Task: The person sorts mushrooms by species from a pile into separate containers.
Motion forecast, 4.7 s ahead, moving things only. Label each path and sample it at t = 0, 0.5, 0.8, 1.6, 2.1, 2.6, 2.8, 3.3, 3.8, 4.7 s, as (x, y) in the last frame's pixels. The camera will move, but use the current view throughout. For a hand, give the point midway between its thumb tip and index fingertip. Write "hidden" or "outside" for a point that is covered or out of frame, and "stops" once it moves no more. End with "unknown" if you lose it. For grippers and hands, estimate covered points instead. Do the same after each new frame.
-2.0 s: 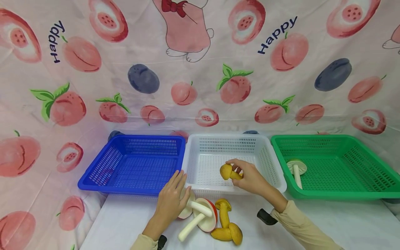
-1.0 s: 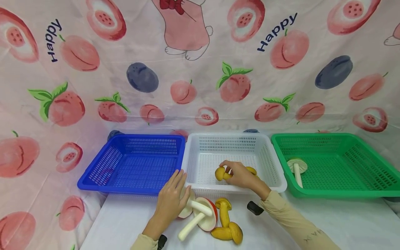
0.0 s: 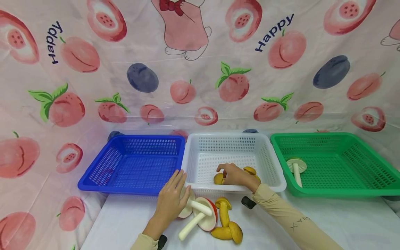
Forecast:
thick yellow mushroom: (228, 233) (228, 233) (228, 233) (228, 233) (228, 233) (228, 233) (228, 233) (227, 233) (230, 228) (234, 204)
right hand: (221, 177) (224, 174) (225, 176) (230, 193) (230, 207) (230, 217) (229, 223) (228, 232) (233, 226) (238, 202)

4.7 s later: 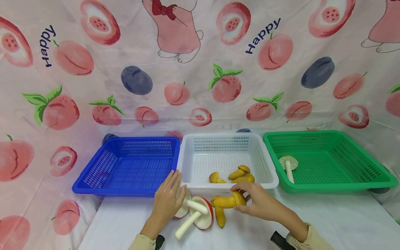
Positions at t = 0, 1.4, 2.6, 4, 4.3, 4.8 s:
thick yellow mushroom: (229, 201) (223, 169) (222, 169) (222, 175) stops
right hand: (233, 199) (226, 169) (224, 168) (225, 170) (222, 175) (222, 184)

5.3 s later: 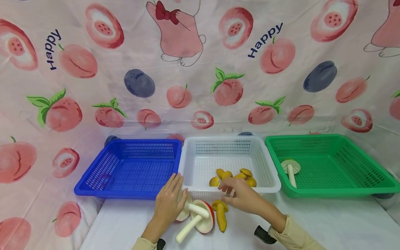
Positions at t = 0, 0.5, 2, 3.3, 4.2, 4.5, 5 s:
slender yellow mushroom: (221, 215) (221, 215) (224, 218) (219, 199) (213, 174) (210, 172) (207, 175)
right hand: (220, 195) (218, 205) (225, 206) (221, 187) (216, 164) (215, 162) (211, 167)

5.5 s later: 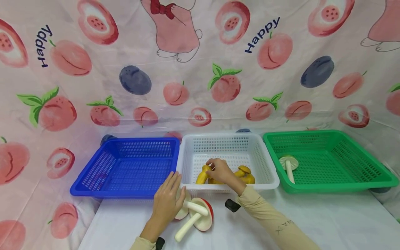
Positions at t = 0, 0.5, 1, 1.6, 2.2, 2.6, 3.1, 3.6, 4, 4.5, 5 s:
red-capped mushroom with white stem: (196, 217) (196, 217) (196, 217) (196, 217) (204, 217) (205, 213) (210, 208) (197, 190) (185, 178) (169, 169) (157, 163)
left hand: (184, 181) (184, 181) (189, 196) (188, 226) (199, 230) (200, 227) (202, 223) (190, 205) (178, 194) (165, 182) (155, 175)
right hand: (207, 168) (211, 173) (242, 170) (273, 176) stops

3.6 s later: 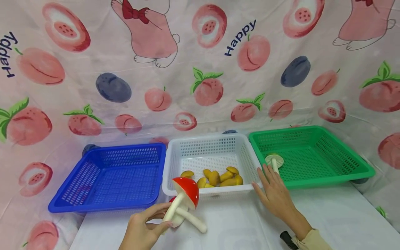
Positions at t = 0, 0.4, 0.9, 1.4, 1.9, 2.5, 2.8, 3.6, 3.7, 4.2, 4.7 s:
red-capped mushroom with white stem: (181, 197) (169, 186) (152, 177) (140, 171) (138, 170) (138, 176) (138, 179) (136, 176) stops
left hand: (175, 213) (162, 202) (148, 191) (139, 183) (137, 179) (136, 182) (136, 184) (144, 192) (146, 195) (162, 212) (182, 217)

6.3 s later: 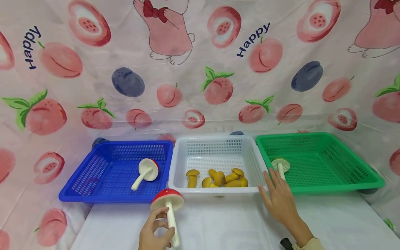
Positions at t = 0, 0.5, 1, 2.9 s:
red-capped mushroom with white stem: (169, 207) (154, 193) (144, 183) hidden
left hand: (173, 218) (158, 202) (146, 189) unknown

